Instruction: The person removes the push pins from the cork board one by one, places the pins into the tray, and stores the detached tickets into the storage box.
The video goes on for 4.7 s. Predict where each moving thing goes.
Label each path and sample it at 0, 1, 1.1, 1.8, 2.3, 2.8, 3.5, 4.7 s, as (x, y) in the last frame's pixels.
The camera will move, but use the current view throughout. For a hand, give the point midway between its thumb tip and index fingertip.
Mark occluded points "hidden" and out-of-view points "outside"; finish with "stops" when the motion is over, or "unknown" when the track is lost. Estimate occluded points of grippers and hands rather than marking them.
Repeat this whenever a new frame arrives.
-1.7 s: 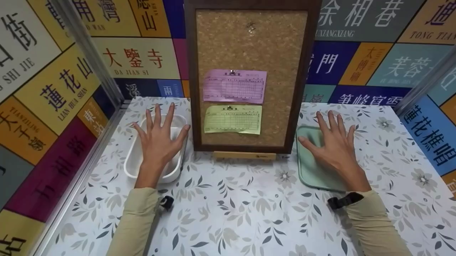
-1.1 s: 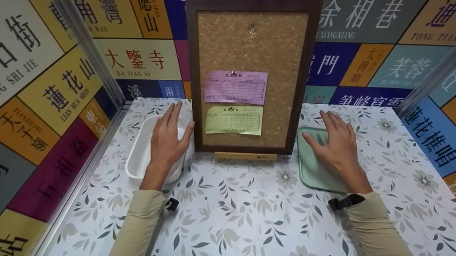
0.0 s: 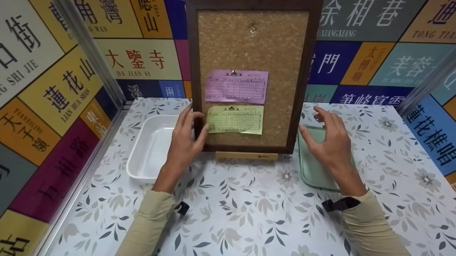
left hand: (210, 117) (213, 115) (213, 115) (218, 114) (220, 115) (220, 118) (219, 118) (215, 115)
right hand: (312, 114) (279, 112) (275, 112) (254, 112) (243, 111) (237, 106) stops

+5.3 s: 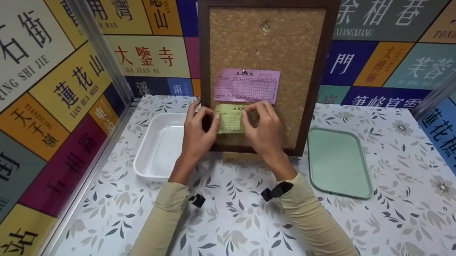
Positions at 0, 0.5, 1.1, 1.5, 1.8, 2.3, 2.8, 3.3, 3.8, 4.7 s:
yellow-green paper ticket: (239, 119) (238, 119) (234, 117) (226, 114) (224, 113) (220, 112) (208, 120) (194, 127) (174, 134) (173, 144)
metal push pin: (244, 110) (252, 118) (281, 116) (296, 116) (305, 119) (319, 125) (330, 126) (329, 128) (327, 130) (324, 138)
left hand: (221, 113) (218, 111) (211, 104) (204, 101) (202, 100) (197, 98) (191, 97) (181, 97) (171, 105) (178, 119)
right hand: (250, 109) (258, 116) (288, 115) (303, 114) (312, 117) (325, 122) (336, 124) (335, 126) (334, 128) (329, 135)

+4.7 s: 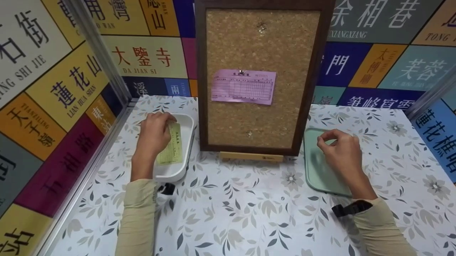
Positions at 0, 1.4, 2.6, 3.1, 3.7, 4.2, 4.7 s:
yellow-green paper ticket: (170, 144) (170, 150) (163, 159) stops
metal push pin: (319, 138) hidden (316, 162) hidden hidden hidden hidden
left hand: (175, 119) (177, 127) (197, 104) (211, 93) (218, 84) stops
right hand: (324, 135) (322, 150) (323, 116) (303, 101) (275, 89) (256, 78) (247, 72)

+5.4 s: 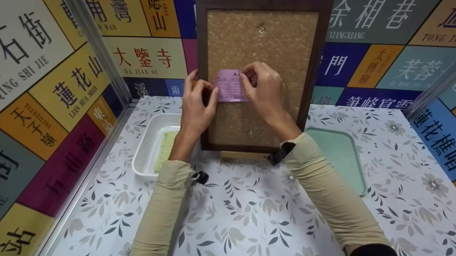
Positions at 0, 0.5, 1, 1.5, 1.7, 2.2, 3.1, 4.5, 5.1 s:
pink paper ticket: (242, 86) (242, 86) (242, 86) (241, 86) (241, 86) (239, 86) (224, 88) (204, 94) (202, 107)
metal push pin: (242, 72) (241, 72) (241, 73) (241, 77) (241, 78) (246, 82) (272, 86) (322, 123) (326, 126)
left hand: (220, 87) (219, 86) (219, 87) (219, 87) (218, 87) (213, 88) (197, 90) (180, 97) (177, 97)
right hand: (247, 71) (246, 70) (247, 73) (246, 75) (246, 76) (252, 80) (276, 84) (326, 121) (331, 125)

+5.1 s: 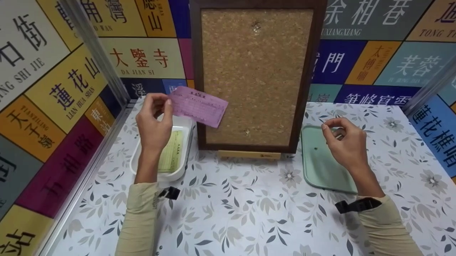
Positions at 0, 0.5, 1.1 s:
pink paper ticket: (198, 107) (184, 125) (172, 134)
metal push pin: (323, 124) (320, 128) (317, 138)
right hand: (328, 122) (325, 127) (320, 137)

